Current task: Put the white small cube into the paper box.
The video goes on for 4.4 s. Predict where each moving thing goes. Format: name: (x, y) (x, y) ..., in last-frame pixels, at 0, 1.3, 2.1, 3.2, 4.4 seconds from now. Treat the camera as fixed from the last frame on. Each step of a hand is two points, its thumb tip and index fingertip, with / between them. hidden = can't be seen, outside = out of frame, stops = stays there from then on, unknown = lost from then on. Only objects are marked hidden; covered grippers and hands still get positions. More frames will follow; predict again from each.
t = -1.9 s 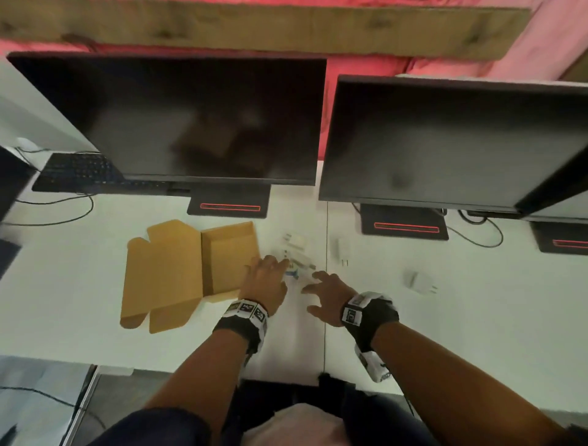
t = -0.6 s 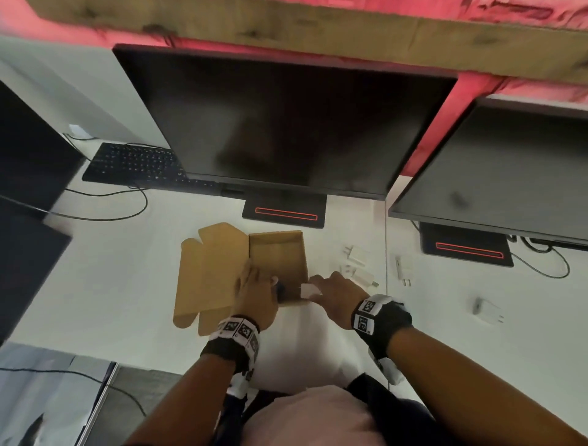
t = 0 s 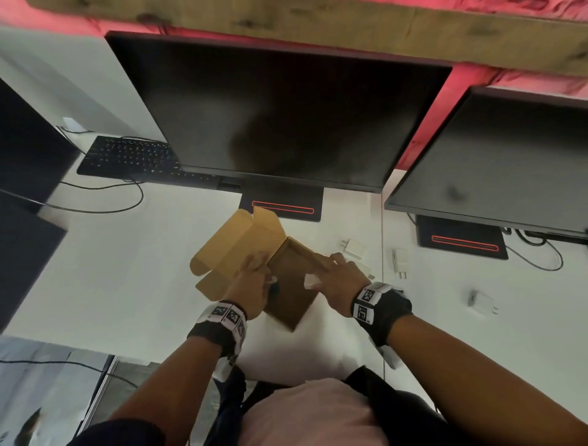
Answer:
brown cardboard box: (292, 280) (307, 286) (307, 269) (300, 269) (302, 267)
blue charger cube: (273, 287) (299, 273) (298, 272) hidden hidden
white charger cube: (311, 281) (328, 284) (318, 269) (302, 290) (298, 291)
left hand: (268, 284)/(273, 276) (296, 275)/(294, 273) (294, 270)/(290, 268) (287, 309)/(282, 290) (288, 307)/(283, 287)
right hand: (321, 286)/(306, 259) (329, 288)/(332, 279) (318, 272)/(322, 268) (308, 306)/(305, 292) (309, 302)/(297, 297)

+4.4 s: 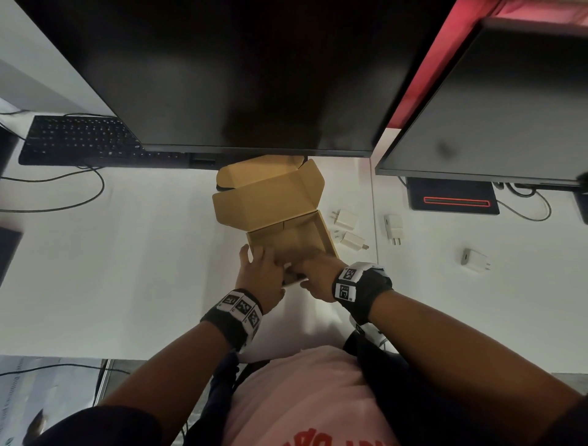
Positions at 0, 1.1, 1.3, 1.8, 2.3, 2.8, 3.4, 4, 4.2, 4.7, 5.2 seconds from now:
small white charger cube: (339, 235) (343, 225) (306, 249) (299, 269) stops
white charger cube: (353, 241) (353, 241) (353, 241) (353, 241) (353, 241) (353, 241) (353, 241) (345, 241) (350, 239) (310, 257) (310, 262)
left hand: (282, 288)/(274, 268) (286, 290)/(278, 276) (287, 290)/(277, 276) (285, 290)/(276, 277) (283, 291)/(279, 271) (294, 282)/(297, 261) (294, 280)/(298, 265) (293, 283)/(298, 267) (293, 282)/(298, 269) (293, 283)/(291, 272) (292, 284)/(299, 259)
right hand: (303, 281)/(290, 277) (335, 225)/(335, 217) (303, 246)/(306, 253) (304, 262)/(307, 261) (341, 225)/(330, 223) (357, 252)/(361, 237) (366, 239)/(376, 228) (342, 240)/(347, 227) (350, 247)/(351, 234) (316, 253)/(316, 255) (315, 251)/(311, 253)

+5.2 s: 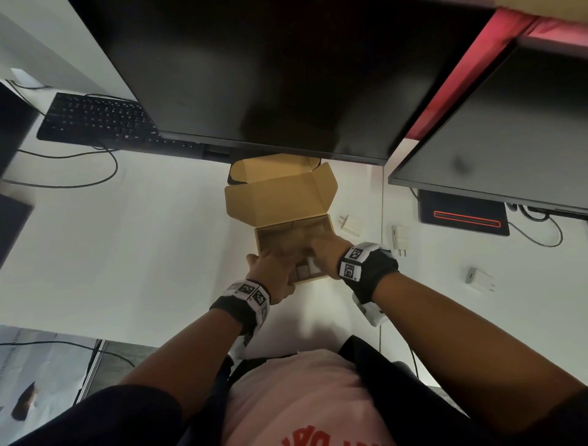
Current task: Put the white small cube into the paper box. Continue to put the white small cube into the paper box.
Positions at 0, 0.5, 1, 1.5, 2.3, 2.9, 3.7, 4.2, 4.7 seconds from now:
brown cardboard box: (296, 247) (299, 247) (308, 248) (316, 244) stops
white charger cube: (399, 237) (399, 237) (399, 237) (401, 242) (385, 234) (311, 234) (291, 231) (288, 240) (293, 237)
white charger cube: (480, 279) (480, 279) (480, 279) (480, 279) (480, 279) (480, 279) (480, 279) (480, 279) (430, 266)
left hand: (293, 284)/(302, 260) (296, 282)/(312, 261) (303, 282)/(322, 266) (307, 276)/(327, 262) (306, 275)/(326, 260) (302, 270)/(289, 257) (284, 252)/(283, 229) (288, 252)/(289, 228) (293, 244)/(292, 230)
right hand: (319, 254)/(315, 255) (387, 233)/(377, 229) (404, 278)/(402, 274) (394, 257)/(398, 236) (371, 241)/(390, 225) (304, 242)/(310, 227) (289, 235)/(292, 228) (297, 239)/(294, 235) (420, 239)/(425, 233)

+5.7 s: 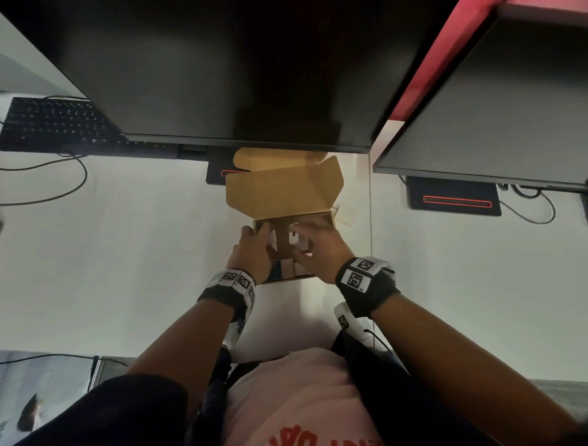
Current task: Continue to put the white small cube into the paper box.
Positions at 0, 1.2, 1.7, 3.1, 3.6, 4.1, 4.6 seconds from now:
white charger cube: (298, 236) (284, 233) (285, 237) stops
white charger cube: (345, 216) (345, 216) (345, 216) (352, 213) (305, 232) (303, 233) (302, 244)
left hand: (270, 247)/(273, 230) (292, 264)/(273, 232) (288, 270)/(273, 230) (299, 261)/(284, 231) (300, 274)/(285, 235) stops
right hand: (295, 250)/(289, 232) (292, 240)/(287, 230) (297, 245)/(288, 236) (345, 217)/(352, 206) (300, 228)/(314, 229) (310, 233)/(306, 228) (323, 258)/(320, 258)

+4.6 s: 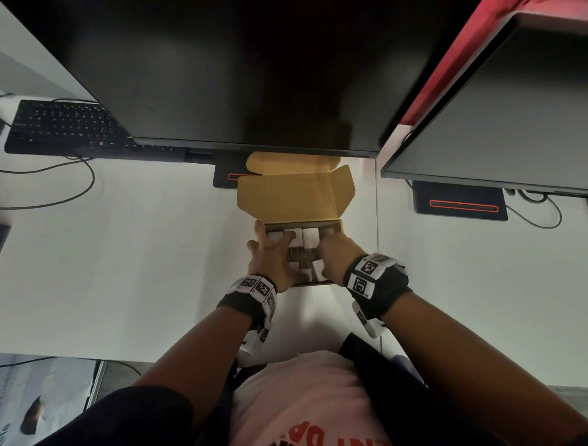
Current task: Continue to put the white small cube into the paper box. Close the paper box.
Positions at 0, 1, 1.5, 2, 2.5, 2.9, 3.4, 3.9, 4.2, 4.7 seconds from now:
brown cardboard box: (303, 251) (304, 252) (305, 254) (302, 260) (302, 287) (304, 296) (302, 298) (305, 275) (306, 270) (307, 247)
white charger cube: (320, 269) (316, 271) (317, 281) (317, 281) (317, 281) (317, 281) hidden hidden hidden hidden
left hand: (310, 278)/(294, 239) (308, 277)/(294, 239) (299, 258)/(289, 241) (234, 195)/(245, 202) (236, 213)/(257, 227) (224, 244)/(253, 259) (266, 292)/(252, 290) (274, 297)/(268, 289) (275, 293)/(271, 297) (280, 276)/(276, 239)
right hand: (330, 262)/(328, 263) (326, 263)/(325, 267) (329, 231)/(336, 231) (360, 186)/(341, 198) (357, 200)/(334, 222) (381, 227)/(346, 246) (334, 287)/(347, 290) (333, 306)/(345, 303) (339, 296)/(347, 295) (338, 272)/(342, 241)

